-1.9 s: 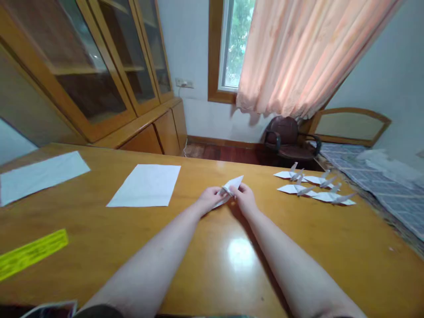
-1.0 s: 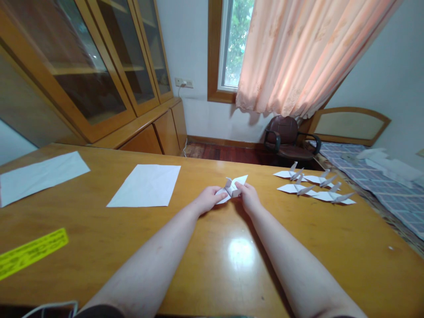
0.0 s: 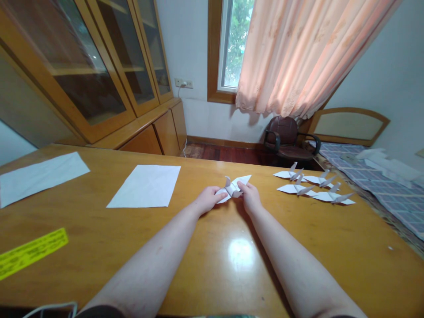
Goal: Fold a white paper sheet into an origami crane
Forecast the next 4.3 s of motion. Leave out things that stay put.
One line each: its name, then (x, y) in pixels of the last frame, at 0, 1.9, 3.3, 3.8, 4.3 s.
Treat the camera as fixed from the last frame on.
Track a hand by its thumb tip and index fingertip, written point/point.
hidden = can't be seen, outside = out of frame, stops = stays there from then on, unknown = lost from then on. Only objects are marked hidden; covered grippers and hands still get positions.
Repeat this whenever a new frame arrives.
white origami crane: (233, 189) (367, 221) (359, 220) stops
square white paper sheet: (147, 186) (147, 186) (220, 212) (219, 212) (223, 211)
left hand: (228, 195)/(224, 200) (218, 186)/(220, 191) (233, 226)/(231, 207) (236, 227)/(223, 204) (218, 200)/(210, 188)
right hand: (238, 182)/(237, 187) (370, 229)/(367, 228) unknown

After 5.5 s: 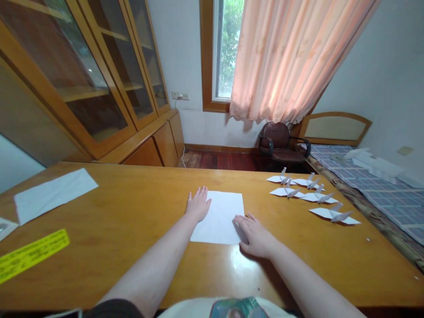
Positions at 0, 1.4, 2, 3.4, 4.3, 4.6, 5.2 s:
left hand: (210, 199)/(207, 188) (203, 225)/(199, 203) (197, 229)/(207, 220) (200, 221)/(196, 201) (198, 221)/(199, 204) (198, 221)/(199, 205) (197, 225)/(203, 214)
right hand: (243, 246)/(233, 221) (243, 225)/(235, 218) (244, 256)/(236, 220) (236, 216)/(241, 216) (214, 217)/(217, 201) (232, 211)/(235, 198) (234, 212)/(235, 201)

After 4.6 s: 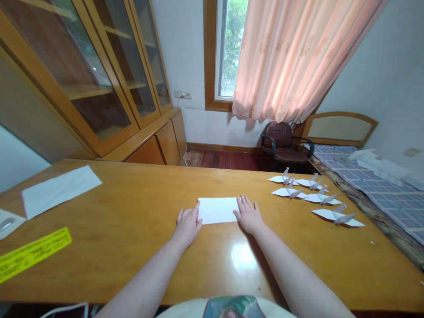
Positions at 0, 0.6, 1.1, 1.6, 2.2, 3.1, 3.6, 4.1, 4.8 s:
left hand: (200, 219)/(201, 203) (198, 224)/(204, 212) (199, 217)/(202, 205) (217, 235)/(209, 208) (224, 246)/(226, 220) (228, 230)/(229, 212) (215, 212)/(215, 199) (216, 213)/(214, 199) (220, 211)/(217, 195)
right hand: (233, 210)/(237, 198) (235, 211)/(236, 200) (222, 229)/(221, 218) (220, 226)/(217, 216) (229, 213)/(232, 197) (231, 213)/(232, 200) (233, 212)/(236, 200) (238, 208)/(234, 206) (225, 229)/(220, 211)

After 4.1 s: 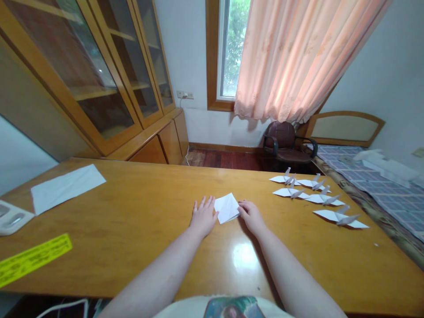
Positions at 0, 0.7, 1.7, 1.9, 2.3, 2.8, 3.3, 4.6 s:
square white paper sheet: (227, 208) (227, 205) (223, 199) (224, 198) (224, 197) (225, 197) (227, 193) (226, 193)
left hand: (217, 212)/(215, 198) (221, 210)/(218, 195) (203, 202)/(200, 193) (204, 202)/(204, 195) (209, 203)/(211, 203) (209, 210)/(214, 208) (209, 207)/(213, 194) (201, 202)/(197, 194)
right hand: (239, 207)/(235, 205) (226, 228)/(221, 210) (235, 214)/(232, 208) (235, 214)/(233, 207) (236, 212)/(241, 196) (239, 209)/(239, 197) (248, 206)/(242, 202) (250, 202)/(252, 205)

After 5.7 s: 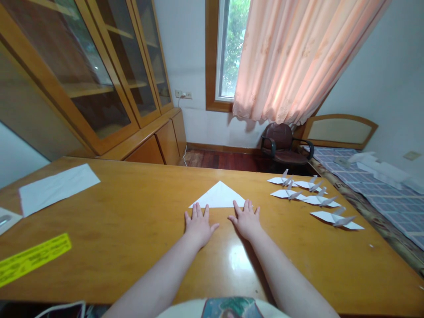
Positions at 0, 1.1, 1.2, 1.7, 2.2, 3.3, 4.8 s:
left hand: (218, 223)/(208, 205) (202, 206)/(197, 196) (202, 207)/(198, 196) (202, 208)/(201, 195) (202, 209)/(207, 209) (212, 217)/(217, 216) (200, 202)/(199, 192)
right hand: (228, 216)/(234, 201) (241, 207)/(244, 205) (241, 207)/(244, 204) (241, 207)/(245, 198) (242, 207)/(239, 205) (240, 213)/(235, 207) (245, 206)/(246, 209)

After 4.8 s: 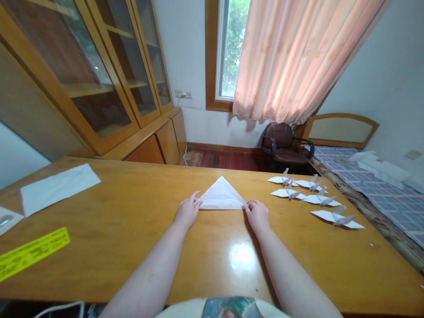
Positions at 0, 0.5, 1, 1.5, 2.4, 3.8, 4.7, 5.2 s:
left hand: (200, 201)/(200, 192) (212, 212)/(215, 200) (219, 222)/(218, 205) (203, 212)/(185, 203) (203, 208)/(196, 195) (202, 207)/(208, 204) (209, 205)/(205, 195) (209, 205)/(212, 207)
right hand: (245, 205)/(246, 209) (241, 208)/(247, 210) (246, 207)/(258, 199) (248, 206)/(264, 199) (241, 210)/(241, 200) (239, 209)/(237, 201) (225, 225)/(224, 208) (225, 225)/(224, 207)

